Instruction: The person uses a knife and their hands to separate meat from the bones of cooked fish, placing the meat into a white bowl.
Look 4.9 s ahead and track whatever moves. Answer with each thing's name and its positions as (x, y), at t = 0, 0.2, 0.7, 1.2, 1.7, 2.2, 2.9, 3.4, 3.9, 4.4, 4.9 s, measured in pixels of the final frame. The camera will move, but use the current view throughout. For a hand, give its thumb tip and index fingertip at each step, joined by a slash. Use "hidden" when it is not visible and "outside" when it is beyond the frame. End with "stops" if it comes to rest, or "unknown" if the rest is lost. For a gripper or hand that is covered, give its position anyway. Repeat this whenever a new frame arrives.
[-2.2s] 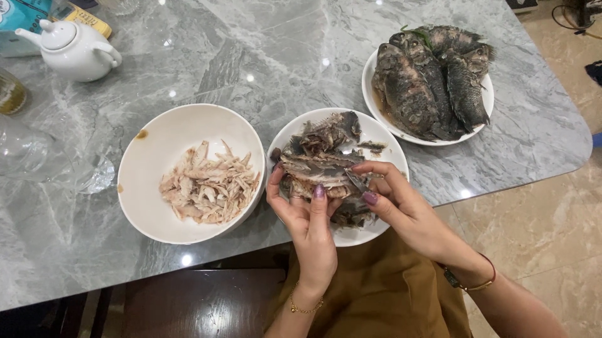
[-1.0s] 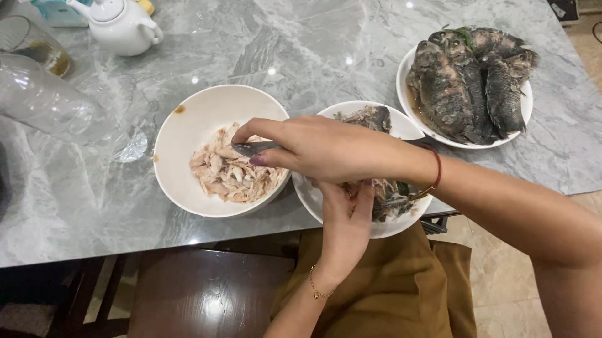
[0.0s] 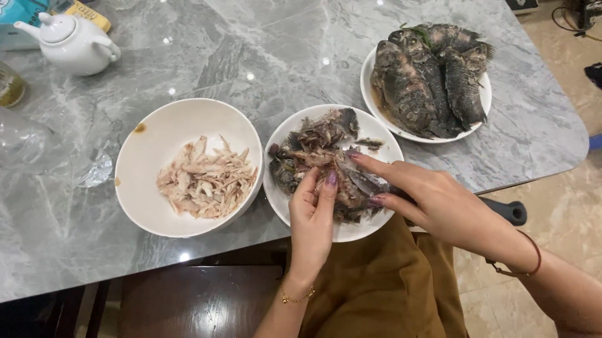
black-handled kitchen knife: (400, 193) (401, 192) (398, 188) (385, 185) (387, 184) (391, 181) (386, 165) (419, 171) (222, 165) (412, 170) (414, 171)
partly deboned cooked fish piece: (340, 180) (343, 182) (346, 182) (345, 183) (347, 183) (350, 184) (354, 185) (353, 183) (357, 192) stops
left hand: (331, 179)/(333, 160) (333, 179)/(336, 162) (338, 180)/(344, 168) (334, 179)/(342, 168) (334, 178)/(345, 169) (338, 180)/(345, 169) (336, 179)/(347, 169) (337, 180)/(344, 167) (337, 177)/(347, 173) (338, 178)/(347, 164) (341, 179)/(351, 165)
right hand: (378, 201)/(354, 152) (379, 204)/(352, 150) (380, 199)/(359, 153) (375, 194)/(359, 155) (378, 187)/(362, 157) (376, 185)/(358, 150) (387, 169)/(368, 146) (382, 132)/(352, 142) (225, 170)/(216, 138) (374, 189)/(345, 146) (382, 188)/(353, 150)

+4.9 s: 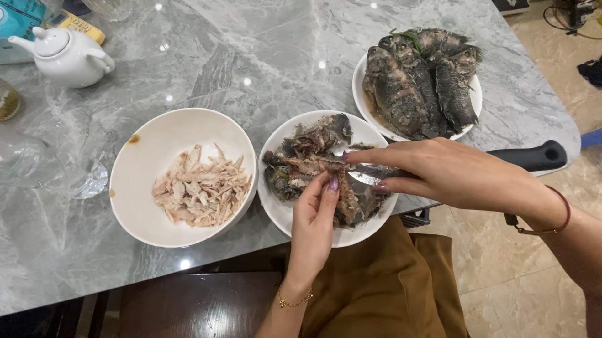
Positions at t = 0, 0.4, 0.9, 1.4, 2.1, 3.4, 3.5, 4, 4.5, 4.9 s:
black-handled kitchen knife: (404, 174) (393, 172) (374, 169) (370, 151) (338, 130) (460, 188) (408, 166) (385, 195) (381, 193) (380, 190)
partly deboned cooked fish piece: (350, 192) (352, 192) (352, 191) (353, 191) (349, 199) (365, 181) (363, 181) (342, 167) stops
left hand: (334, 184)/(343, 170) (333, 184)/(344, 170) (333, 183)/(344, 170) (334, 183)/(343, 169) (342, 185)/(346, 173) (357, 201)/(350, 176) (358, 197)/(353, 177) (330, 176)/(340, 174) (334, 176)/(343, 172) (334, 180)/(342, 183)
right hand: (374, 192)/(345, 155) (371, 187)/(346, 160) (386, 174)/(352, 155) (381, 158)/(348, 141) (237, 200)/(219, 175) (422, 174)/(390, 159) (413, 171)/(379, 154) (367, 200)/(355, 145) (365, 199)/(355, 150) (361, 194)/(349, 152)

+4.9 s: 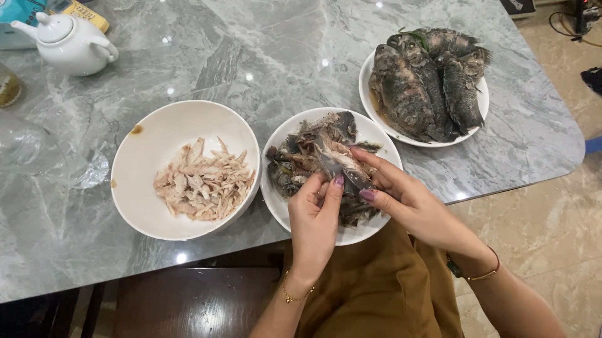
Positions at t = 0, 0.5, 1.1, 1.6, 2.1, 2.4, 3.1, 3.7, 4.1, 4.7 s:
black-handled kitchen knife: (386, 192) (395, 203) (404, 215) (404, 212) (406, 202) (404, 195) (401, 184) (393, 198) stops
partly deboned cooked fish piece: (343, 167) (340, 172) (348, 177) (352, 174) (355, 175) (355, 177) (347, 171) (337, 171) stops
left hand: (339, 180)/(347, 183) (333, 176)/(312, 145) (346, 182)/(342, 172) (347, 183)/(343, 164) (339, 181)/(336, 148) (339, 181)/(331, 141) (339, 191)/(317, 152) (338, 194)/(316, 157) stops
right hand: (366, 195)/(355, 151) (377, 210)/(365, 160) (390, 202)/(366, 167) (392, 195)/(370, 162) (391, 206)/(375, 164) (384, 204)/(363, 150) (389, 184)/(374, 158) (377, 212)/(353, 173) (375, 206)/(357, 172) (371, 206)/(359, 170)

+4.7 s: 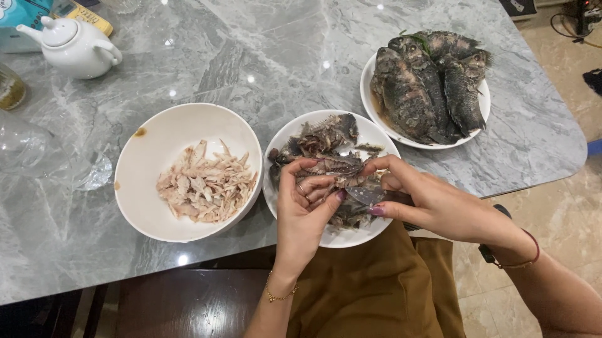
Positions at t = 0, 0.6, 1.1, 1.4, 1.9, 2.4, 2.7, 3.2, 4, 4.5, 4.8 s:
black-handled kitchen knife: (393, 197) (389, 198) (390, 198) (387, 196) (386, 197) (379, 196) (378, 197) (383, 192) (384, 201) (384, 195) (388, 193)
right hand: (372, 207)/(361, 171) (374, 210)/(359, 170) (376, 206)/(360, 172) (372, 208)/(363, 169) (370, 207)/(360, 168) (368, 207)/(357, 173) (368, 206)/(355, 177) (377, 198)/(360, 174) (373, 209)/(360, 171) (377, 201)/(364, 172) (381, 198)/(366, 171)

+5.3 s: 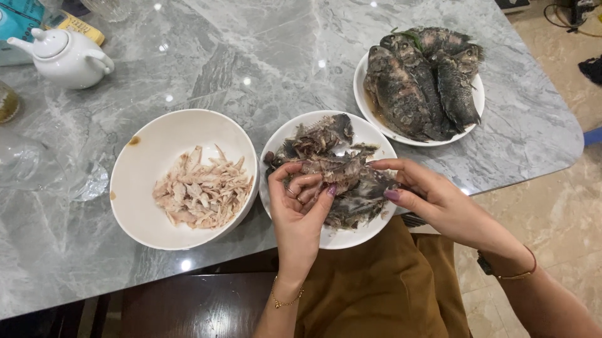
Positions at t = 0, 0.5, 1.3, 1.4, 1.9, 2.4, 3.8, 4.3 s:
black-handled kitchen knife: (404, 195) (386, 194) (402, 198) (402, 199) (390, 198) (391, 185) (366, 188) (372, 190)
partly deboned cooked fish piece: (337, 172) (333, 171) (330, 169) (329, 169) (322, 167) (323, 168) (317, 174) (321, 178)
left hand: (328, 191)/(301, 164) (333, 193)/(304, 164) (308, 188)/(279, 171) (306, 187)/(276, 170) (299, 187)/(269, 171) (302, 187)/(272, 168) (318, 188)/(286, 162) (315, 187)/(282, 160)
right hand: (390, 195)/(373, 168) (369, 203)/(356, 172) (385, 207)/(368, 164) (379, 210)/(364, 162) (363, 210)/(354, 158) (364, 194)/(347, 152) (353, 197)/(332, 165) (358, 196)/(340, 165)

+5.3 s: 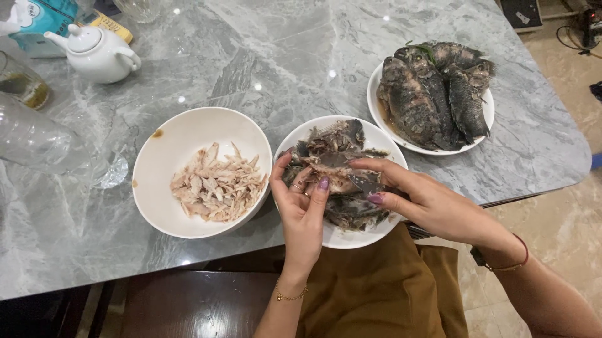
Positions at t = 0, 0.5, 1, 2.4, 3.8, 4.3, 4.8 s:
black-handled kitchen knife: (388, 192) (386, 188) (382, 188) (388, 193) (416, 222) (425, 224) (384, 184)
left hand: (323, 182)/(289, 151) (335, 186)/(297, 149) (336, 188)/(300, 150) (328, 186)/(297, 151) (332, 186)/(298, 151) (327, 185)/(292, 151) (338, 186)/(321, 151)
right hand: (370, 197)/(347, 159) (371, 193)/(351, 166) (369, 193)/(354, 166) (374, 192)/(357, 164) (393, 179)/(371, 164) (395, 179)/(375, 157) (375, 193)/(355, 155)

